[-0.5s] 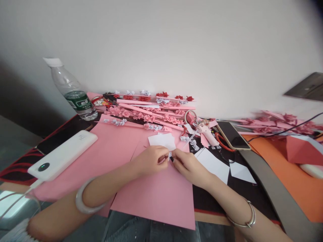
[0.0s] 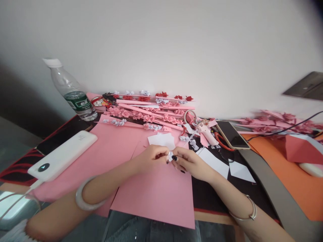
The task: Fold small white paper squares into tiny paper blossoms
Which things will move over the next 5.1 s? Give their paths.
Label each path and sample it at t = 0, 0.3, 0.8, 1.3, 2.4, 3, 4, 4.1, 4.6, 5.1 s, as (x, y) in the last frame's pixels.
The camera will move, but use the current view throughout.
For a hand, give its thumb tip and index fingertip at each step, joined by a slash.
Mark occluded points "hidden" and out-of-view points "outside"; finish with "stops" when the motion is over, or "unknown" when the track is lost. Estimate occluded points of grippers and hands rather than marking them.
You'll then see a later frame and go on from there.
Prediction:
left hand: (167, 158)/(164, 162) (170, 155)/(166, 162) (170, 154)/(165, 161) (170, 158)/(169, 164) (179, 156)/(169, 161) (173, 149)/(168, 159) stops
right hand: (175, 158)/(172, 162) (176, 156)/(174, 161) (175, 155)/(175, 160) (172, 155)/(175, 164) (174, 153)/(179, 163) (175, 151)/(177, 160) (174, 151)/(176, 160) (174, 151)/(176, 160) (174, 152)/(177, 161) (176, 149)/(177, 160)

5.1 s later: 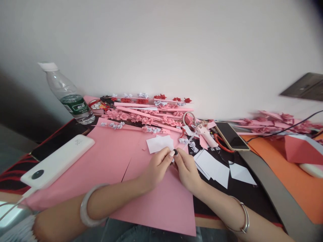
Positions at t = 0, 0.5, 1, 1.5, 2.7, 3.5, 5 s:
left hand: (174, 152)/(168, 163) (172, 151)/(167, 161) (171, 150)/(167, 161) (171, 151)/(166, 162) (174, 154)/(171, 166) (175, 156)/(172, 163) (174, 159)/(170, 165)
right hand: (175, 153)/(177, 164) (176, 152)/(172, 149) (175, 155)/(169, 150) (175, 155)/(177, 162) (177, 156)/(179, 163) (176, 156)/(177, 164) (176, 156)/(180, 164)

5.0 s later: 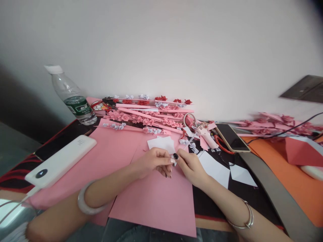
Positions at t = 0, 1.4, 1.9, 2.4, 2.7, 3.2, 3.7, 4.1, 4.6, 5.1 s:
left hand: (175, 160)/(171, 166) (169, 151)/(170, 153) (170, 157)/(171, 148) (169, 157)/(173, 153) (168, 157)/(172, 148) (169, 157)/(172, 155) (170, 157)/(173, 154) (171, 157)/(173, 156) stops
right hand: (176, 157)/(181, 165) (175, 154)/(176, 159) (176, 157)/(174, 159) (176, 157)/(174, 160) (175, 156)/(172, 156) (175, 158)/(172, 160) (175, 157)/(173, 160) (175, 157)/(173, 160) (176, 156)/(173, 160) (176, 158)/(174, 162)

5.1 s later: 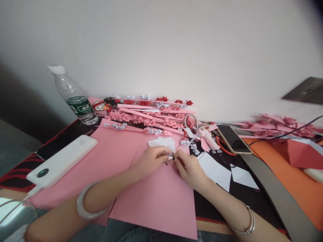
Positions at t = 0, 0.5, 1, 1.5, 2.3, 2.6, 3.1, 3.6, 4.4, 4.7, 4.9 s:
left hand: (171, 158)/(174, 158) (170, 154)/(173, 152) (169, 154)/(173, 152) (169, 155)/(173, 149) (166, 152)/(172, 153) (167, 151)/(171, 153) (167, 153)/(174, 150) (166, 152)/(172, 151) (170, 153)/(170, 150) (171, 158)/(174, 154) (172, 158)/(175, 152)
right hand: (177, 159)/(175, 163) (177, 158)/(173, 159) (179, 157)/(174, 155) (179, 157)/(175, 153) (179, 157)/(175, 154) (179, 156)/(175, 154) (179, 156)/(175, 154) (179, 156)/(175, 154) (180, 156)/(176, 153) (182, 154)/(176, 153) (185, 153)/(180, 151)

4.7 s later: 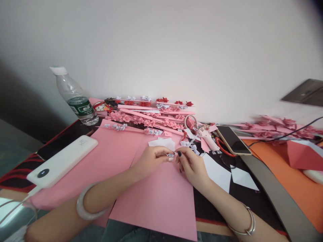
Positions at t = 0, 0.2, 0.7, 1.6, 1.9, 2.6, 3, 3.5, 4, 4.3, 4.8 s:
small white paper blossom: (171, 156) (171, 155) (167, 148) (165, 146) (164, 144) (165, 146) stops
pink hot glue gun: (207, 138) (207, 138) (207, 138) (209, 133) (204, 136) (191, 145) (190, 145) (189, 146) stops
left hand: (171, 159)/(174, 155) (172, 159)/(175, 153) (168, 152)/(166, 146) (168, 149)/(167, 144) (165, 147)/(165, 143) (165, 151)/(165, 146) (165, 151)/(166, 147) (165, 151)/(165, 146) (165, 152)/(163, 146) stops
right hand: (182, 155)/(177, 154) (185, 154)/(180, 152) (216, 138)/(206, 143) (208, 138)/(211, 133) unknown

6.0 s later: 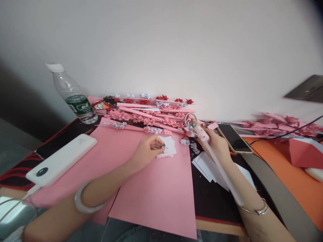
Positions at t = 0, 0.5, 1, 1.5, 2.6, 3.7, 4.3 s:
small white paper blossom: (164, 147) (168, 153) (170, 155) (170, 158) (171, 156) (171, 156) (174, 152)
pink hot glue gun: (199, 131) (207, 132) (207, 136) stops
left hand: (165, 151)/(162, 146) (169, 155)/(166, 149) (171, 159)/(168, 153) (172, 162)/(169, 156) (172, 161)/(172, 152) (172, 157)/(177, 155) (172, 154)/(177, 151)
right hand: (199, 138)/(201, 131) (207, 136)/(209, 126) (179, 159)/(174, 153) (178, 158)/(174, 156) (181, 154)/(175, 152) (180, 154)/(174, 152) (183, 152)/(178, 150)

